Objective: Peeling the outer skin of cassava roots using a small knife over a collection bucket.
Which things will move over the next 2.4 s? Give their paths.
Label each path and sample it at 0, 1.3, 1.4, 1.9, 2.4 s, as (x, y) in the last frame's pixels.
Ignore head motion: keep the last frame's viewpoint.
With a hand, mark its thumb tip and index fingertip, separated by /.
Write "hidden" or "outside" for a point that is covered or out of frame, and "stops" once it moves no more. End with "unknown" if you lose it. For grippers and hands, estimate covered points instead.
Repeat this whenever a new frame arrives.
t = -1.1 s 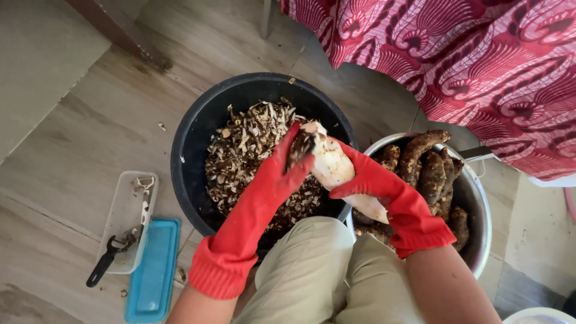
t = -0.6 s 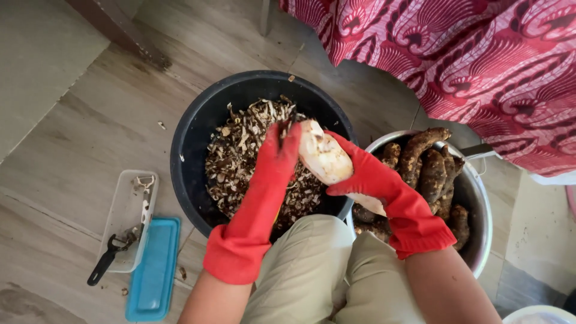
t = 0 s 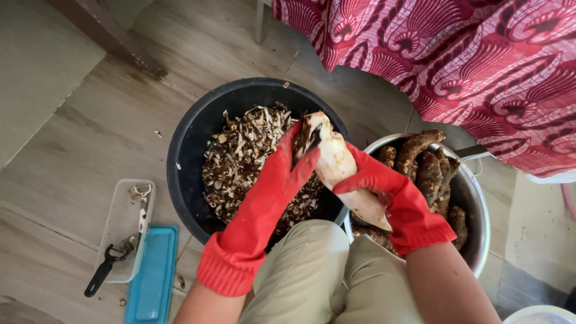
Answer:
peeled white cassava root: (342, 171) (294, 179) (295, 182) (291, 183) (286, 186)
yellow-handled peeling knife: (306, 144) (285, 163) (288, 165) (271, 181) hidden
left hand: (316, 139)/(302, 120) (304, 165)/(281, 150) (299, 167)/(282, 158) (296, 183)/(283, 154) (298, 166)/(282, 147)
right hand: (326, 190)/(323, 139) (280, 185)/(289, 161) (283, 183)/(293, 165) (282, 183)/(290, 162) (273, 189)/(275, 172)

